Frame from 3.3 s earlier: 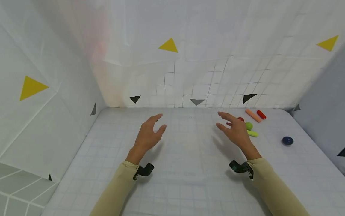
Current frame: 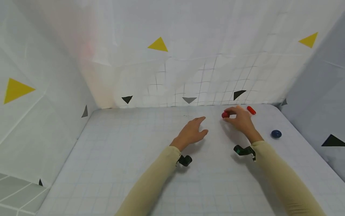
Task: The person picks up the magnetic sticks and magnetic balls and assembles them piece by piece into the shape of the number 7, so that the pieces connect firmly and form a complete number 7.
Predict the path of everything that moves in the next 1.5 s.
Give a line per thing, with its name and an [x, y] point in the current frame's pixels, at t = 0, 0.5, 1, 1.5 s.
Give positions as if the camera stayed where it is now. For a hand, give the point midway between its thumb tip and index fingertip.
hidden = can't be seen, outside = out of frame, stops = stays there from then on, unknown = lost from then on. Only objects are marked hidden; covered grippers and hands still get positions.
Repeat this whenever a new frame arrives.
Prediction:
red magnetic ball: [225, 115] [217, 117] [208, 119] [198, 121]
left hand: [210, 124] [206, 123] [201, 123] [192, 122]
right hand: [228, 116] [220, 117] [211, 119] [201, 121]

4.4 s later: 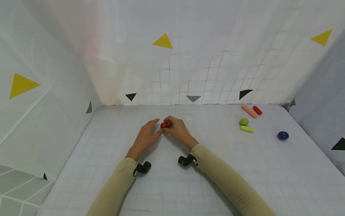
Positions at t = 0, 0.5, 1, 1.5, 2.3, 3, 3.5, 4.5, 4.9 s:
right hand: [167, 126] [169, 125] [172, 128] [179, 130] [185, 126] [192, 126] [196, 125] [206, 123] [212, 123]

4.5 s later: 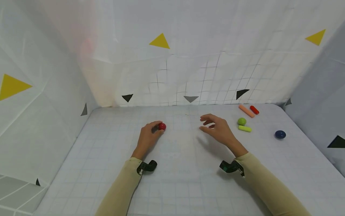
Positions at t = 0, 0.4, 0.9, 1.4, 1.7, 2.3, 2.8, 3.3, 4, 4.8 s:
yellow-green magnetic stick: [245, 128] [245, 128] [245, 128] [245, 128] [245, 128] [245, 128] [242, 130] [243, 129] [243, 127] [229, 122]
right hand: [204, 123] [210, 123] [220, 122] [227, 121] [233, 120] [242, 121] [245, 126] [246, 127] [246, 127] [233, 120]

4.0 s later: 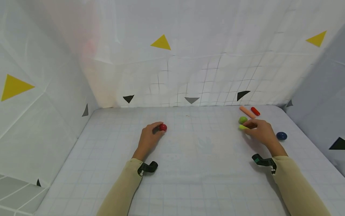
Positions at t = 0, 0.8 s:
yellow-green magnetic stick: [244, 128] [230, 122]
right hand: [247, 128] [234, 121]

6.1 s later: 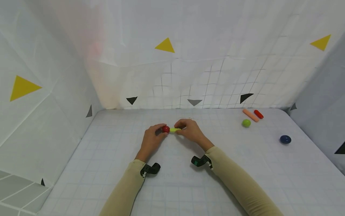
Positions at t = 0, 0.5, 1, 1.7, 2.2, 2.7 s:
right hand: [178, 130] [179, 129] [179, 129] [189, 129] [195, 129] [200, 127]

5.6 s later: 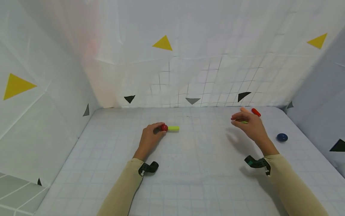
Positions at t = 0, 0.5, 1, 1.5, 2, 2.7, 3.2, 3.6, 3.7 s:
right hand: [236, 119] [241, 119] [247, 120] [253, 119] [261, 119] [271, 119] [280, 121] [284, 124] [285, 125]

